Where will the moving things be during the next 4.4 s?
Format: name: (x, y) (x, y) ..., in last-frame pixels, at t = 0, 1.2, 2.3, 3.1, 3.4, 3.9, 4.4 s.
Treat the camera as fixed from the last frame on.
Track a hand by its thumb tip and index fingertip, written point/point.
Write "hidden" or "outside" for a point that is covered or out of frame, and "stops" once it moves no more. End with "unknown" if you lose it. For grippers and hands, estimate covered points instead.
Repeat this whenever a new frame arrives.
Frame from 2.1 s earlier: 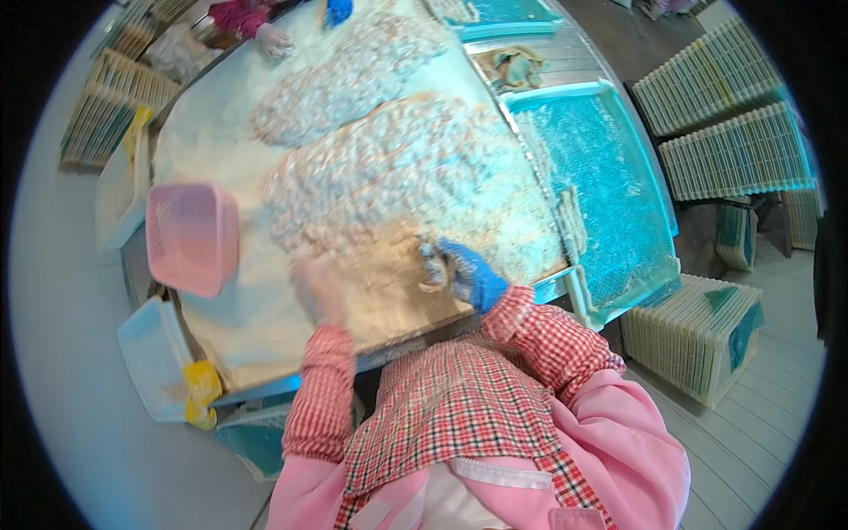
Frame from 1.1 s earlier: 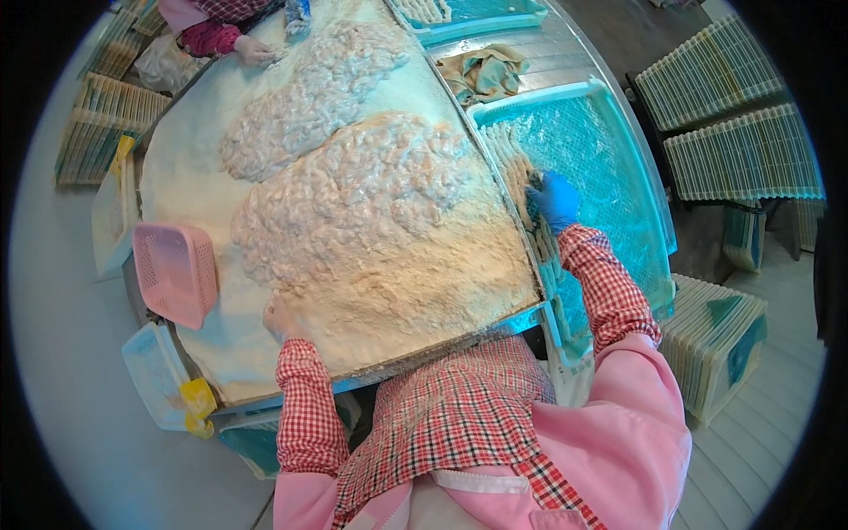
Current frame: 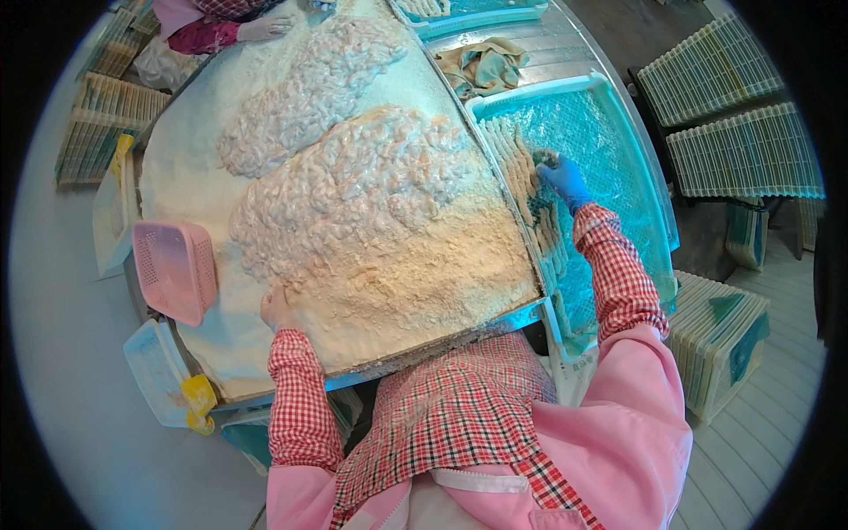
flour-coated meat strips: (543, 158) (515, 116) hidden hidden hidden hidden hidden
flour-coated meat strips: hidden hidden hidden (334, 311) (342, 320) (371, 293) (365, 309)
left hand: (278, 285)/(278, 285) (277, 284)/(278, 286) (318, 330)/(313, 322) (343, 335)/(327, 315) (341, 326)/(323, 307) (375, 300)/(353, 270) (359, 302)/(334, 279)
right hand: (535, 169)/(537, 156) (507, 119)/(510, 107) (420, 247)/(413, 231) (380, 322)/(380, 315) (361, 301)/(353, 299) (377, 296)/(360, 287) (382, 288)/(365, 285)

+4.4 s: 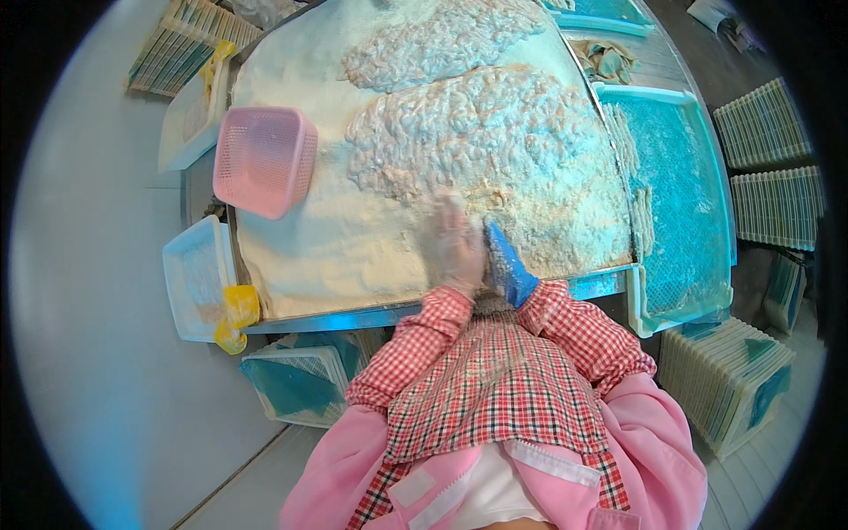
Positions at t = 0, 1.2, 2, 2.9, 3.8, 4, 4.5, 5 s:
flour-coated meat strips: (477, 236) (508, 240) (462, 261) (482, 237) (480, 253) (526, 237) (622, 205) (640, 138)
left hand: (478, 224)/(458, 195) (452, 230)/(443, 206) (465, 279)/(461, 259) (410, 265)/(395, 247) (486, 237)/(467, 203) (477, 228)/(454, 199) (464, 174)/(438, 156) (448, 157)/(445, 142)
right hand: (498, 219)/(476, 217) (512, 223)/(494, 216) (471, 250)/(466, 248) (485, 221)/(472, 234) (494, 233)/(466, 231) (491, 232)/(465, 233) (619, 180)/(603, 181) (656, 117)/(636, 118)

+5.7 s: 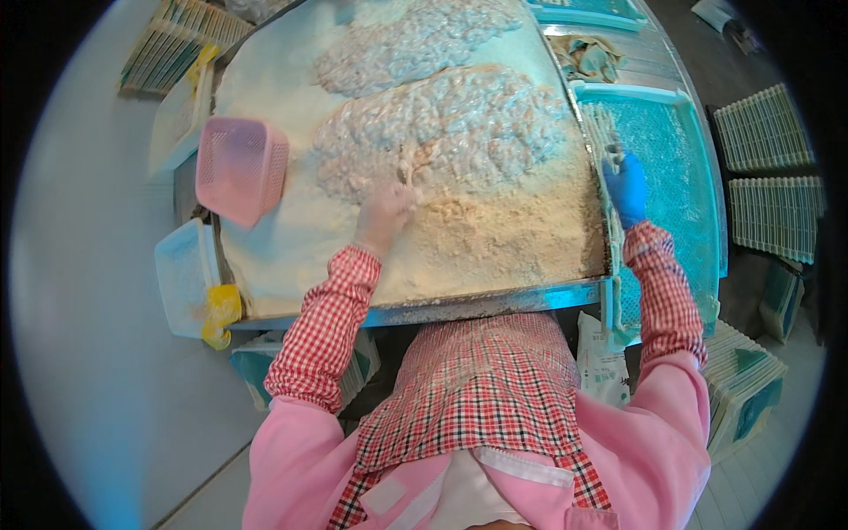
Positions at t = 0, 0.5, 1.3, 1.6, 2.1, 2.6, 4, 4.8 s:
flour-coated meat strips: (409, 170) (401, 213) (380, 244) (372, 258) (415, 252) (458, 237) (619, 140) (619, 140)
left hand: (408, 210)/(411, 201) (397, 242)/(398, 226) (412, 259)/(399, 242) (376, 264)/(377, 248) (420, 275)/(411, 250) (438, 200)/(420, 181) (373, 257)/(364, 252) (313, 244)/(312, 237)
right hand: (603, 161)/(611, 148) (470, 214)/(468, 200) (460, 249)/(437, 223) (439, 277)/(431, 271) (426, 234)/(413, 240) (468, 220)/(450, 217) (644, 177)/(642, 169) (453, 228)/(445, 222)

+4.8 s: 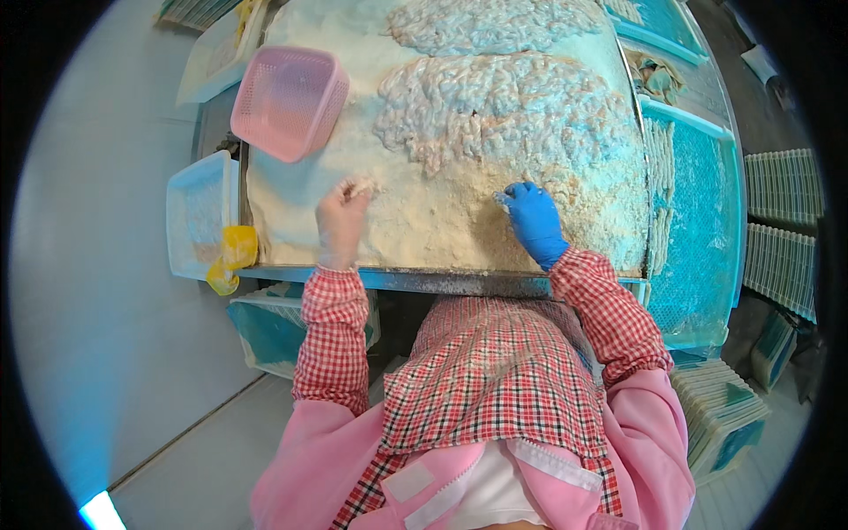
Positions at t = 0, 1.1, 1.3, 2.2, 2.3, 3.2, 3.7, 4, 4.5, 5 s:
flour-coated meat strips: (362, 187) (508, 201) (534, 198) (671, 231) stops
flour-coated meat strips: hidden hidden hidden hidden (450, 197) (451, 198) (482, 194) (439, 173) (440, 191) (441, 208)
left hand: (368, 189)/(366, 182) (508, 228)/(507, 194) (528, 215)/(524, 181) (432, 174)/(435, 163) (439, 217)/(449, 207) (449, 220)/(450, 205) (496, 207)/(484, 175) (451, 180)/(440, 166) (435, 240)/(437, 219) (446, 217)/(445, 204)
right hand: (511, 204)/(503, 196) (489, 206)/(478, 194) (507, 210)/(495, 195) (690, 239)/(677, 233) (687, 251)/(676, 245) (480, 231)/(482, 223) (495, 206)/(482, 191) (544, 179)/(527, 169) (519, 188)/(523, 175) (513, 196)/(500, 196)

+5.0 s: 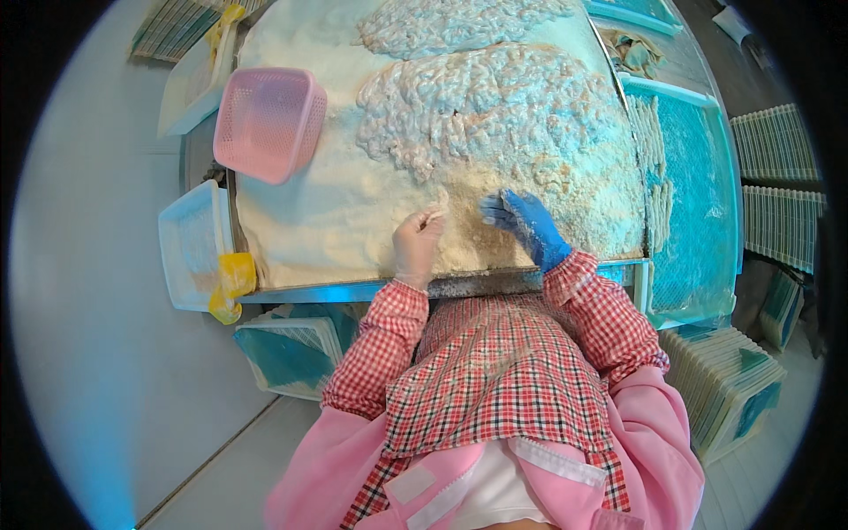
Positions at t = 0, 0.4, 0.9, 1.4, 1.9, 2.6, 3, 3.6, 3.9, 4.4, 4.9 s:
flour-coated meat strips: (435, 213) (482, 228) (490, 221) (498, 214) (502, 230) (561, 246) (663, 285) (660, 281) stops
flour-coated meat strips: hidden hidden hidden hidden hidden hidden hidden (412, 220) (402, 213) (411, 224) (431, 252)
left hand: (441, 221)/(438, 208) (480, 211)/(467, 182) (524, 197)/(513, 161) (496, 203)/(475, 172) (445, 222)/(422, 200) (484, 195)/(467, 177) (448, 180)/(441, 179) (405, 230)/(392, 226) (410, 216)/(407, 208) (403, 232)/(396, 219) (433, 250)/(428, 239)
right hand: (506, 192)/(492, 193) (492, 207)/(471, 204) (534, 206)/(510, 198) (509, 199)/(483, 198) (504, 206)/(494, 207) (560, 220)/(534, 221) (678, 276)/(663, 266) (631, 243)/(637, 223) (475, 216)/(470, 199) (511, 205)/(499, 188) (499, 238)/(491, 222)

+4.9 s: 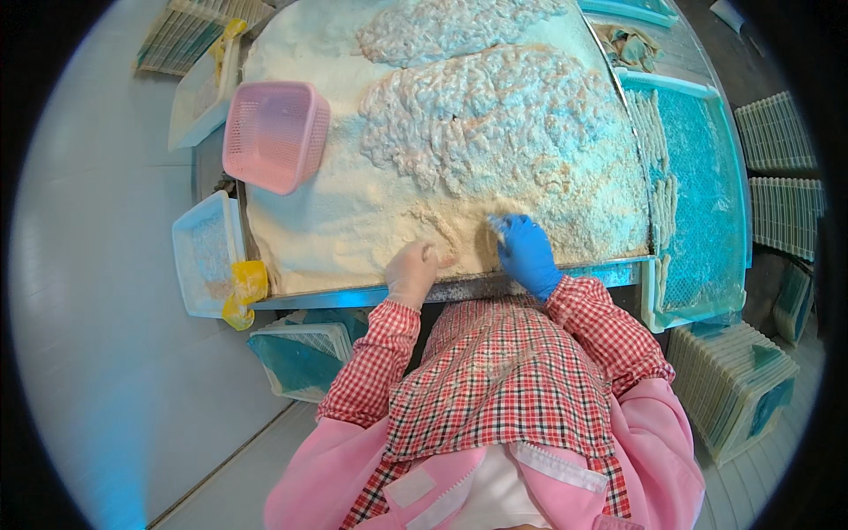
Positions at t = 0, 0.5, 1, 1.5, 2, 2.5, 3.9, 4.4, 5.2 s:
flour-coated meat strips: (439, 256) (442, 243) (463, 226) (505, 205) (539, 211) (475, 232) (670, 281) stops
flour-coated meat strips: hidden hidden hidden hidden hidden hidden (488, 204) (496, 231) (537, 222)
left hand: (438, 254)/(434, 243) (449, 249)/(452, 237) (466, 238)/(461, 220) (510, 217)/(495, 181) (458, 232)/(444, 213) (469, 239)/(454, 211) (481, 199)/(491, 186) (494, 242)/(491, 226) (561, 208)/(551, 167)
right hand: (504, 240)/(495, 225) (512, 178)/(497, 179) (504, 227)/(497, 221) (500, 208)/(476, 206) (523, 224)/(518, 208) (503, 209)/(481, 210) (683, 285)/(680, 278) (525, 220)/(512, 226) (562, 223)/(541, 207)

